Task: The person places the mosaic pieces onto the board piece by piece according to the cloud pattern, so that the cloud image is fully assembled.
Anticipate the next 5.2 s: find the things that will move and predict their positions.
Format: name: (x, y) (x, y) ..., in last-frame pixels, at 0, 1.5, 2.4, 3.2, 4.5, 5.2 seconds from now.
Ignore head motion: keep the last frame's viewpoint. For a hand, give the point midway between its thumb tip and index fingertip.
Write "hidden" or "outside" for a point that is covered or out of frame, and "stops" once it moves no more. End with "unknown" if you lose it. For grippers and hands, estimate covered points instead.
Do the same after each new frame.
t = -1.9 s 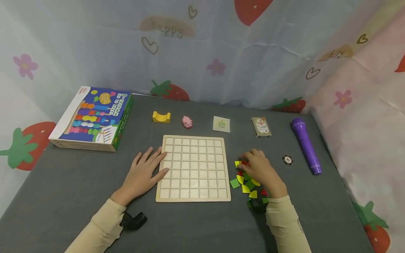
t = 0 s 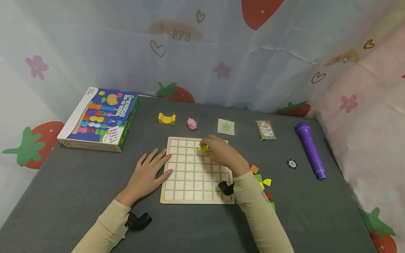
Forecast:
yellow quarter-circle tile: (203, 148) (190, 151) stops
orange square tile: (254, 169) (254, 169) (254, 169) (254, 166) (203, 151) (200, 151)
right hand: (200, 148) (189, 150) (248, 157) (247, 165) (201, 150) (197, 152)

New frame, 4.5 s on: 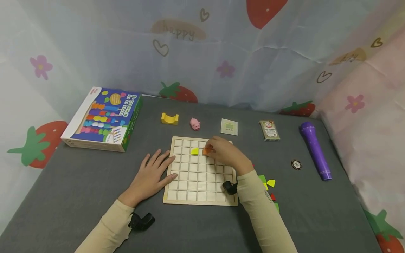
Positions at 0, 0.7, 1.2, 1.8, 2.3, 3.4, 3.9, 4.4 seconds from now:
yellow quarter-circle tile: (248, 183) (248, 183) (248, 183) (248, 183) (248, 183) (244, 171) (243, 170) (235, 158)
right hand: (204, 150) (200, 152) (204, 148) (243, 171) (241, 177) (237, 169) (237, 168) (229, 158)

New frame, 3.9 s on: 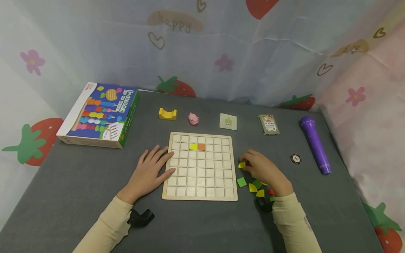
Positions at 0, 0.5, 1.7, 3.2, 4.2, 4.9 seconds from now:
yellow quarter-circle tile: (242, 165) (234, 153) (210, 147) stops
right hand: (236, 164) (228, 154) (207, 147) (257, 166) (255, 175) (256, 177)

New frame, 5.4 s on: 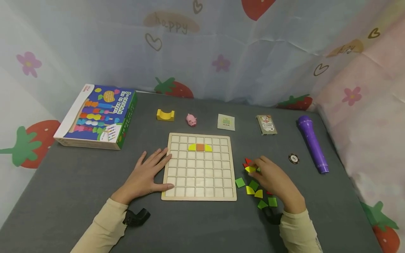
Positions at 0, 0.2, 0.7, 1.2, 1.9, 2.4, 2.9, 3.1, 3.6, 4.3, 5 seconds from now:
yellow quarter-circle tile: (251, 169) (239, 163) (222, 157) (217, 156) stops
yellow quarter-circle tile: (270, 178) (270, 178) (270, 178) (270, 178) (270, 178) (270, 178) (270, 178) (270, 176) (264, 177) (263, 175) (237, 163)
right hand: (244, 169) (234, 163) (217, 157) (213, 155) (211, 154) (221, 152) (264, 166) (264, 174) (258, 174) (257, 175) (230, 163)

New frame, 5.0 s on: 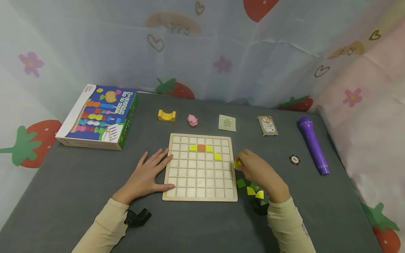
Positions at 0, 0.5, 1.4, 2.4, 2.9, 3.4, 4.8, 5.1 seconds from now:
yellow quarter-circle tile: (238, 164) (220, 165) stops
yellow quarter-circle tile: (260, 195) (260, 195) (260, 195) (260, 195) (260, 195) (259, 187) (255, 180) (255, 181)
green square tile: (263, 206) (263, 206) (263, 206) (263, 206) (263, 206) (259, 194) hidden hidden
green square tile: (273, 202) (273, 202) (273, 202) (273, 202) (270, 196) (267, 190) hidden hidden
red triangle tile: (271, 192) (271, 192) (271, 192) (271, 192) (271, 192) (265, 183) hidden hidden
right hand: (231, 163) (216, 165) (216, 161) (244, 162) (261, 189) (256, 186) (250, 178) (248, 179)

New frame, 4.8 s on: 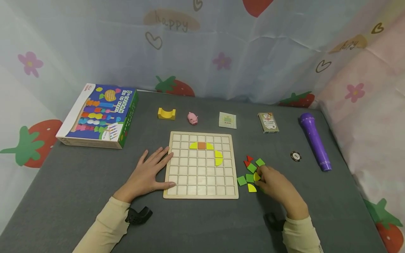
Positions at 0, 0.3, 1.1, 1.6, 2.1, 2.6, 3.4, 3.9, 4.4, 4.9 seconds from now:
yellow quarter-circle tile: (256, 177) (256, 178) (242, 169) (214, 158) (189, 151) (184, 151) stops
right hand: (250, 176) (249, 176) (236, 170) (210, 157) (188, 151) (183, 151) (185, 151) (215, 160) (246, 187) (242, 191)

